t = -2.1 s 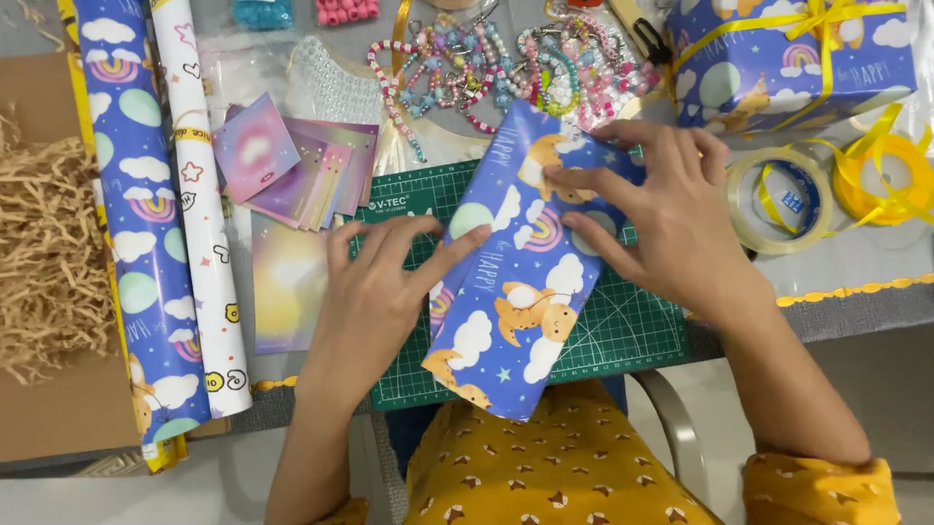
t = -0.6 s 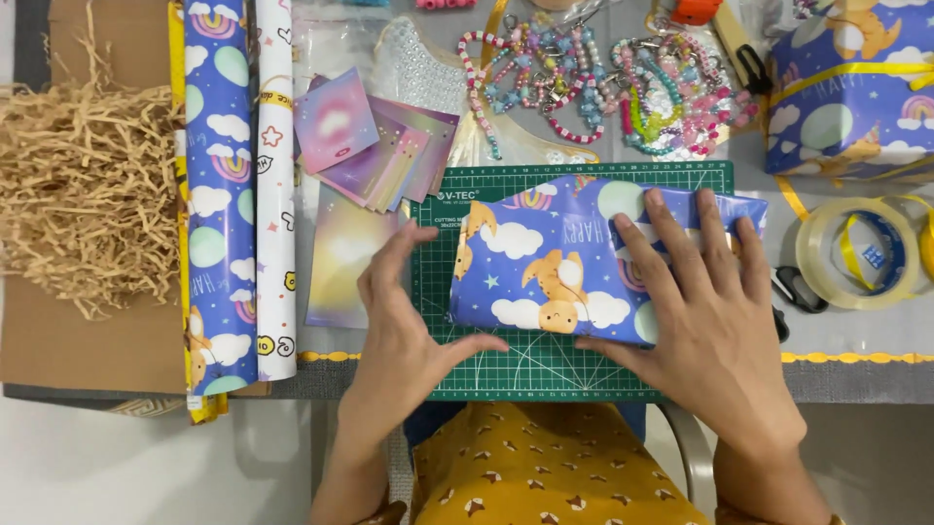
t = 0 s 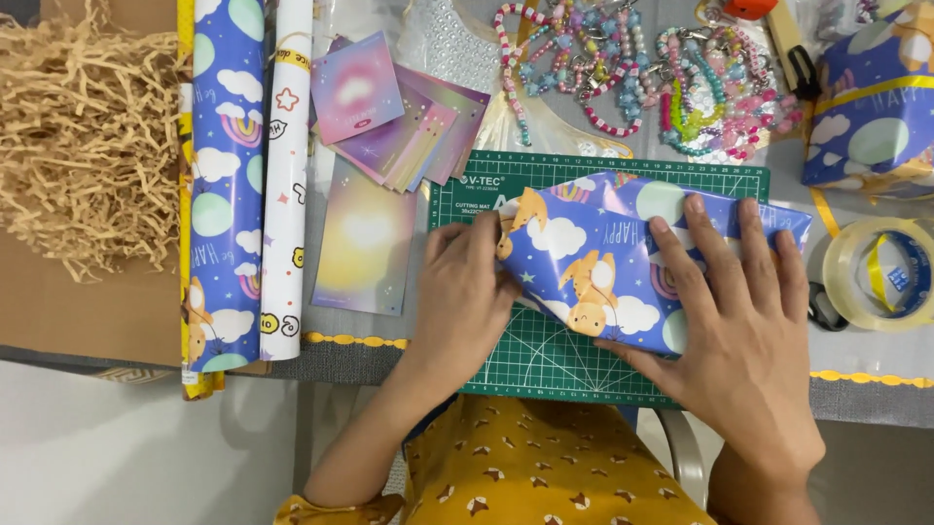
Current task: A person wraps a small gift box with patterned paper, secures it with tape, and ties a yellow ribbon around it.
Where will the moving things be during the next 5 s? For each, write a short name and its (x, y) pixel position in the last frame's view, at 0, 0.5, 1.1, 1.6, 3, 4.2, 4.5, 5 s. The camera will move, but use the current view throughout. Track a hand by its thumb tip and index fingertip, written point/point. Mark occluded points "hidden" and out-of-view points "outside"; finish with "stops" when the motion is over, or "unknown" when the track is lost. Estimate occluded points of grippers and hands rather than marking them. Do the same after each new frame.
left hand: (508, 272)/(506, 235) (493, 297)/(475, 262) (558, 416)/(555, 328) (562, 403)/(551, 314) (522, 292)/(499, 254) (559, 364)/(562, 311) (557, 404)/(560, 321) (541, 369)/(550, 310)

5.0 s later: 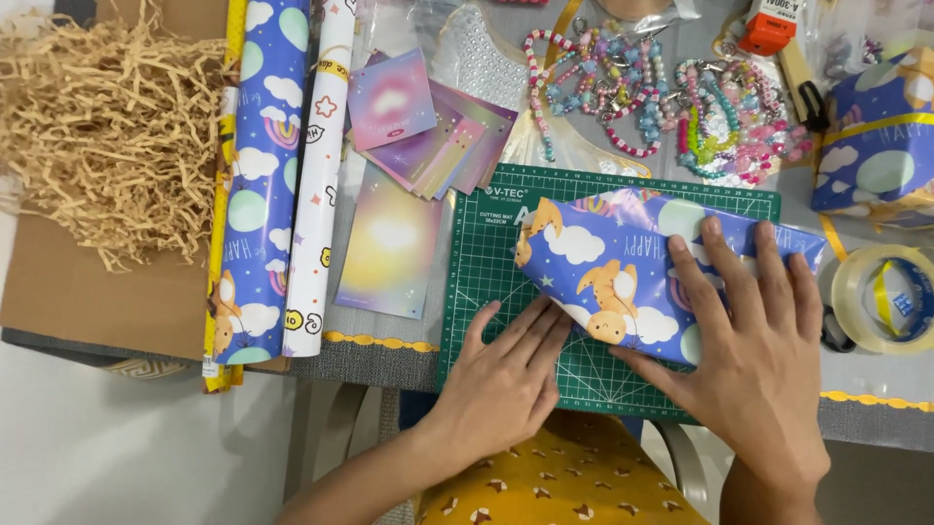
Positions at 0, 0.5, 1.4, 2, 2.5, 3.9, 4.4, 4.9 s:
left hand: (558, 375)/(568, 318) (523, 324)/(522, 284) (587, 350)/(585, 326) (613, 318)/(620, 301) (586, 291)/(586, 310) (602, 195)/(549, 202) (571, 247)/(556, 227) (601, 396)/(580, 343)
right hand: (616, 354)/(679, 244) (619, 357)/(680, 243) (635, 365)/(674, 248) (670, 285)/(694, 219) (671, 288)/(688, 221) (684, 291)/(698, 223) (684, 288)/(701, 224) (741, 271)/(759, 218)

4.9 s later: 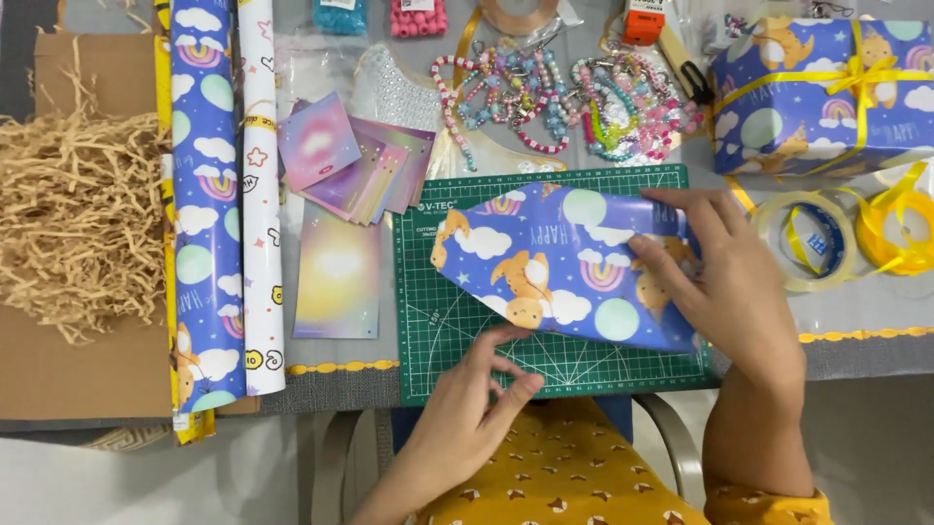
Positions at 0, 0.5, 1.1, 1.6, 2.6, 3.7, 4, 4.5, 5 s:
small box partly wrapped in blue patterned paper: (576, 265) (552, 209) (591, 294) (592, 348) (599, 325) (591, 326) (597, 323) (596, 320) (591, 328)
left hand: (537, 377)/(523, 334) (545, 327)/(472, 283) (529, 383)/(486, 285) (569, 420)/(572, 357) (563, 376)/(512, 382) (518, 383)/(511, 385) (521, 371)/(505, 381) (548, 356)/(515, 356) (584, 353)/(557, 321)
right hand: (639, 240)/(649, 191) (617, 302)/(650, 257) (625, 370)/(698, 316) (652, 436)/(634, 366) (648, 371)/(672, 375) (672, 377)/(684, 378) (682, 371)/(681, 375) (652, 359)/(689, 369) (636, 351)/(662, 352)

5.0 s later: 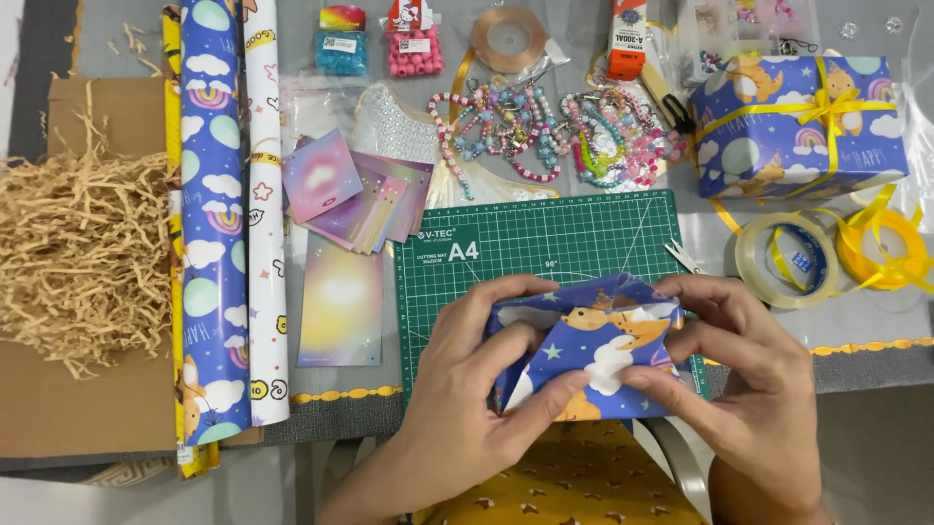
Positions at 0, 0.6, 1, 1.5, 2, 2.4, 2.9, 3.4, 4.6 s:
small box partly wrapped in blue patterned paper: (587, 353) (590, 359) (592, 360) (597, 358) (588, 357) (588, 359) (580, 357) (567, 369) (579, 361)
left hand: (581, 378)/(554, 347) (580, 369)/(522, 363) (568, 353)/(510, 341) (506, 407)/(491, 443) (625, 435)/(598, 385) (595, 432)/(543, 362) (528, 371)/(497, 295) (530, 348)/(538, 312) (499, 320)/(486, 326)
right hand: (631, 373)/(656, 374) (615, 366)/(663, 363) (612, 368)/(658, 356) (627, 343)/(716, 318) (694, 515)/(618, 393) (711, 456)/(636, 340) (632, 349)/(673, 273) (555, 327)/(514, 301) (620, 326)/(640, 298)

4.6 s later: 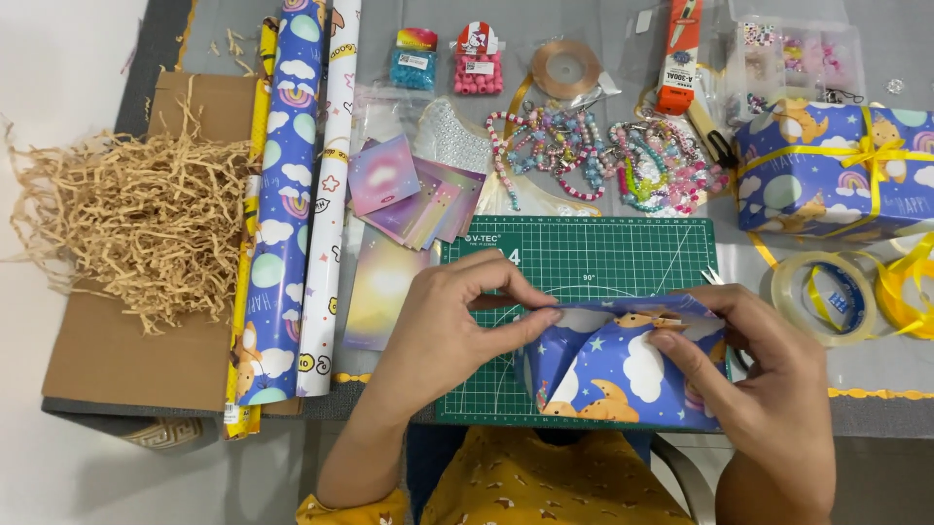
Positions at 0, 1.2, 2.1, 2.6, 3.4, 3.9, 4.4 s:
small box partly wrapped in blue patterned paper: (622, 362) (633, 365) (636, 362) (633, 360) (636, 338) (617, 349) (624, 343)
left hand: (552, 313)/(540, 317) (630, 313)/(637, 303) (700, 316)/(683, 301) (609, 326)/(599, 274) (606, 301)/(596, 268) (594, 315)/(583, 281) (598, 303)/(594, 285)
right hand: (661, 336)/(682, 312) (659, 337)/(665, 317) (655, 339)/(673, 323) (701, 343)/(690, 308) (740, 290)/(724, 277) (660, 418)/(702, 344) (767, 374)/(703, 313)

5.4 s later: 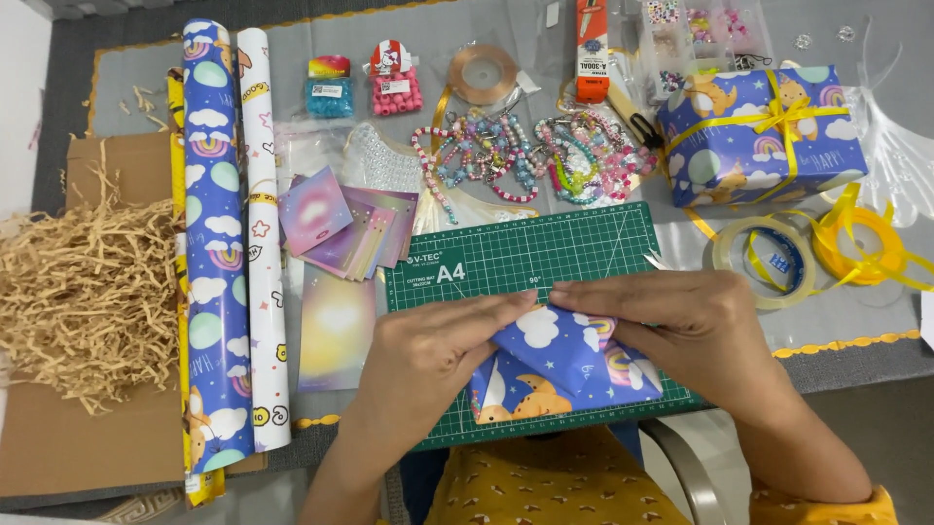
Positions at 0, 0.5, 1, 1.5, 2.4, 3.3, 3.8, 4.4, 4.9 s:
small box partly wrapped in blue patterned paper: (563, 362) (561, 370) (551, 370) (557, 363) (560, 364) (551, 356) (557, 337) (542, 305) (551, 321)
left hand: (506, 333)/(526, 302) (511, 349)/(533, 320) (551, 424)/(495, 316) (544, 419)/(503, 313) (555, 411)/(552, 401) (545, 412)/(544, 394) (546, 390)/(558, 385) (558, 361)/(545, 376) (559, 376)/(516, 378)
right hand: (590, 323)/(567, 306) (592, 346)/(557, 319) (589, 383)/(541, 326) (555, 457)/(543, 379) (582, 417)/(583, 354) (563, 455)/(521, 361) (569, 390)/(564, 385) (581, 356)/(577, 343) (594, 381)/(640, 342)

